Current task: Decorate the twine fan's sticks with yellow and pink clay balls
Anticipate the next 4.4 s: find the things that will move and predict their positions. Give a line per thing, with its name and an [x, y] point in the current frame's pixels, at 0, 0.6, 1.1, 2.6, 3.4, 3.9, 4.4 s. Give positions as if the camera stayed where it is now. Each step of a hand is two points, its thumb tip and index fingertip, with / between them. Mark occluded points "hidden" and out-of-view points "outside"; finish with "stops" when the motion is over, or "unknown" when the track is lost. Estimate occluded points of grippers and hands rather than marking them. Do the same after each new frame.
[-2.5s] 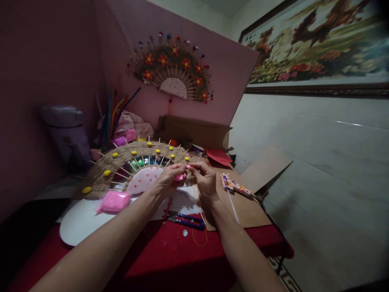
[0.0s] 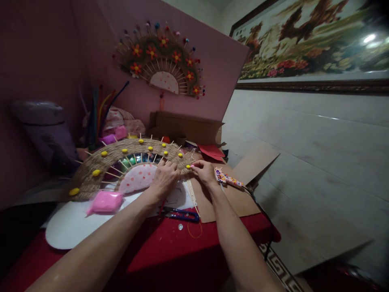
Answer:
right hand: [191, 166]/[191, 166] [190, 167]/[189, 168] [197, 158]/[198, 164] [190, 159]/[189, 166] [190, 160]/[188, 165] [197, 159]/[198, 163] [191, 165]/[191, 166]

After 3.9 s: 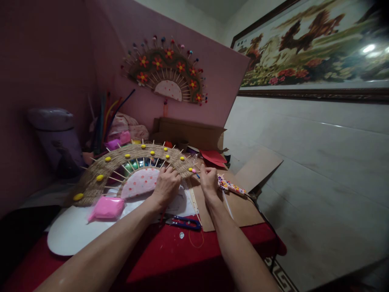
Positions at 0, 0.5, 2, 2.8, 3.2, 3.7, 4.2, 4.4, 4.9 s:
right hand: [200, 165]/[201, 169] [193, 170]/[194, 172] [199, 167]/[198, 167] [202, 169]/[195, 173] [200, 170]/[195, 174] [203, 170]/[196, 172] [200, 171]/[194, 171] [197, 170]/[195, 170] [193, 169]/[195, 171]

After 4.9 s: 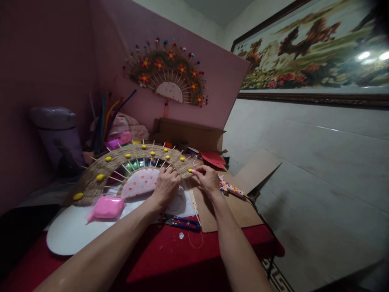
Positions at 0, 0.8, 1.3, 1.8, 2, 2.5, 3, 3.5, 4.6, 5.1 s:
pink clay lump: hidden hidden [166, 163] [178, 175] [179, 175] [178, 178] [177, 176] [176, 179] [175, 183] [175, 182]
left hand: [180, 179]/[178, 182] [181, 174]/[178, 180] [175, 160]/[171, 157] [184, 164]/[183, 167] [185, 165]/[185, 168] [185, 169]/[181, 171] [185, 170]/[180, 171] [183, 175]/[179, 172] [188, 167]/[184, 176] [187, 166]/[181, 177]
right hand: [193, 170]/[195, 172] [197, 171]/[195, 171] [201, 163]/[198, 165] [179, 176]/[178, 172] [180, 175]/[179, 174] [184, 171]/[183, 171] [183, 173]/[182, 173] [182, 175]/[181, 176] [188, 169]/[188, 172] [184, 172]/[186, 171]

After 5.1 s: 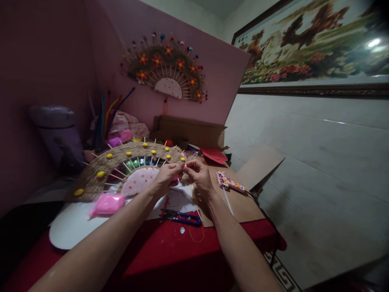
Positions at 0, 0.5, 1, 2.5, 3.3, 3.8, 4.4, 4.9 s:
right hand: [184, 167]/[186, 167] [184, 167]/[184, 167] [192, 161]/[193, 163] [188, 164]/[187, 163] [185, 167]/[184, 165] stops

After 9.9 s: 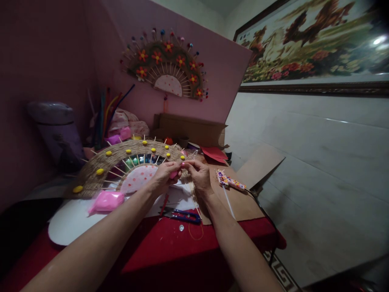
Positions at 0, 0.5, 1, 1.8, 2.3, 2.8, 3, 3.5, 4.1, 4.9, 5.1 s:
small pink clay piece: [184, 165] [183, 164] [183, 165] [195, 163] [193, 166] stops
left hand: [185, 163]/[182, 168] [185, 162]/[182, 169] [185, 163]/[181, 169] [183, 174]/[181, 175] [180, 177]/[177, 178] stops
right hand: [185, 163]/[184, 163] [184, 164]/[183, 164] [184, 164]/[183, 164] [195, 161]/[195, 162] [193, 165]/[193, 165] [192, 166]/[192, 166] [191, 166]/[192, 166] [193, 164]/[194, 166] [193, 162]/[196, 164] stops

